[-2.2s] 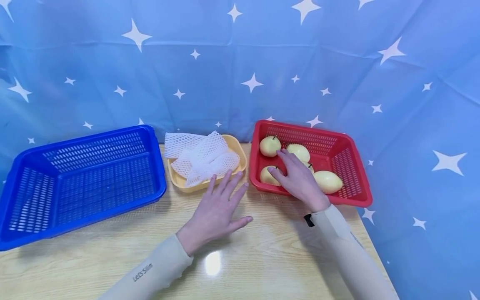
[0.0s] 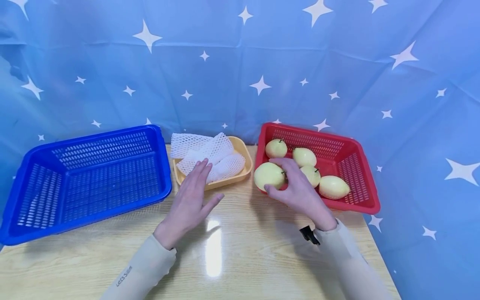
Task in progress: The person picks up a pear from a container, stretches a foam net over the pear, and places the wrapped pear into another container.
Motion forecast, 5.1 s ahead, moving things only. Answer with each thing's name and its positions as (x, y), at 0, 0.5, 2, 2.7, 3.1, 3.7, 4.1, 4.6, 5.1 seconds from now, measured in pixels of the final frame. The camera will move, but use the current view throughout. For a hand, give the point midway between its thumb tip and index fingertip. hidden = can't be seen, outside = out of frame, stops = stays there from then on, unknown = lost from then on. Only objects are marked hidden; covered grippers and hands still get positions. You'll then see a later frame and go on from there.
yellow pear: (269, 177) (244, 196) (226, 210) stops
white foam net sleeve: (224, 166) (224, 166) (224, 166) (224, 166) (228, 164) (225, 158) (224, 149) (230, 154) (225, 166)
left hand: (223, 179) (209, 178) (216, 171) (228, 164) (225, 165) (217, 154) (210, 148) (215, 155) (214, 170)
right hand: (273, 175) (248, 195) (233, 206) (255, 189) (262, 182) (264, 181) (264, 179) (258, 165) (257, 151)

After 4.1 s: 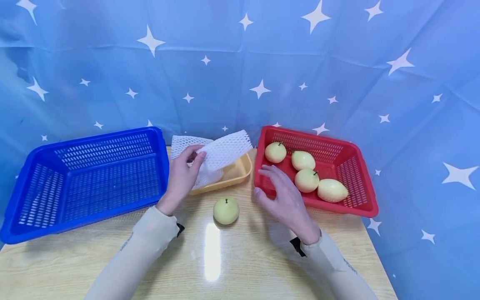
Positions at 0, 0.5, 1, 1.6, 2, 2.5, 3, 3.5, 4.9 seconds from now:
white foam net sleeve: (224, 151) (229, 155) (225, 167) (230, 180) (235, 203) (241, 211) (239, 195) (230, 196) (226, 208)
left hand: (210, 150) (215, 157) (214, 171) (205, 180) (221, 175) (228, 188) (221, 176) (220, 171) (222, 192)
right hand: (263, 180) (257, 167) (256, 153) (248, 165) (246, 184) (245, 182) (253, 166) (240, 170) (240, 194)

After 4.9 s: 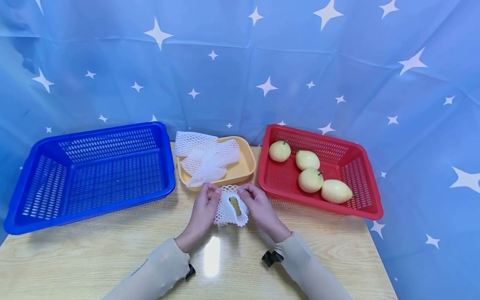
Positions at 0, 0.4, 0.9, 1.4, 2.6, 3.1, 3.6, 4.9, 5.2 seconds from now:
left hand: (225, 190) (223, 191) (222, 195) (220, 198) (220, 204) (219, 200) (220, 204) (234, 207) (234, 208)
right hand: (243, 192) (244, 191) (243, 192) (243, 194) (248, 200) (248, 199) (249, 201) (240, 207) (242, 203)

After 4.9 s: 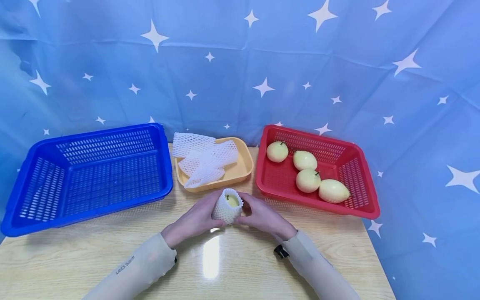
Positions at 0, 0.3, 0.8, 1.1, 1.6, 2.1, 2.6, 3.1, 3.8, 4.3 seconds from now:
yellow pear: (228, 208) (226, 208) (227, 198) (227, 186) (229, 180) (226, 176) (227, 173) (239, 168) stops
white foam net sleeve: (227, 208) (226, 206) (225, 196) (226, 183) (228, 176) (226, 173) (227, 172) (239, 166) stops
left hand: (232, 207) (232, 209) (225, 193) (225, 182) (230, 169) (220, 163) (226, 164) (224, 166) (233, 175) (239, 191)
right hand: (238, 207) (240, 204) (251, 197) (250, 193) (247, 184) (238, 191) (248, 170) (253, 162) (249, 161) (247, 162)

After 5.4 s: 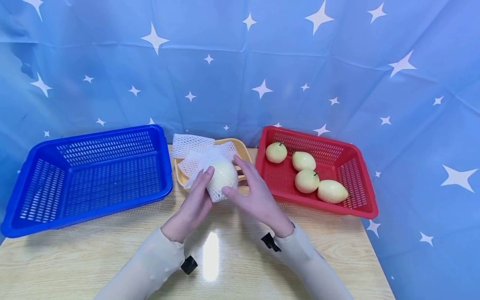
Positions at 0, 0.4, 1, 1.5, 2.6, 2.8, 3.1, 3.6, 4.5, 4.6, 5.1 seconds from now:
yellow pear: (222, 178) (214, 172) (212, 169) (227, 170) (239, 168) (238, 169) (236, 171) (226, 176) (195, 167) (185, 164) (147, 159)
white foam net sleeve: (221, 176) (214, 172) (212, 169) (227, 170) (239, 169) (238, 169) (237, 172) (226, 176) (195, 169) (185, 165) (147, 161)
left hand: (220, 165) (214, 159) (215, 161) (217, 163) (240, 193) (241, 193) (222, 168) (217, 162) (202, 161) (192, 157) (154, 152)
right hand: (234, 172) (234, 179) (234, 186) (244, 164) (250, 163) (249, 163) (248, 165) (242, 167) (236, 171) (230, 174) (187, 194)

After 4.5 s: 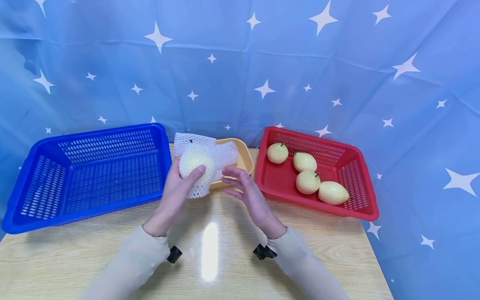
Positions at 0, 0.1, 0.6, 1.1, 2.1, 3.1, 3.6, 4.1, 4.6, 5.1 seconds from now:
yellow pear: (197, 167) (187, 164) (148, 157) (131, 155) (143, 160) (137, 162) stops
white foam net sleeve: (197, 168) (187, 164) (148, 160) (131, 157) (143, 163) (137, 164) stops
left hand: (204, 160) (193, 157) (156, 150) (136, 146) (151, 155) (142, 136) (177, 141) (240, 186) (268, 205) (274, 207)
right hand: (237, 170) (232, 174) (189, 193) (166, 207) (163, 210) (210, 194) (265, 187) (315, 170) (328, 167) (317, 175)

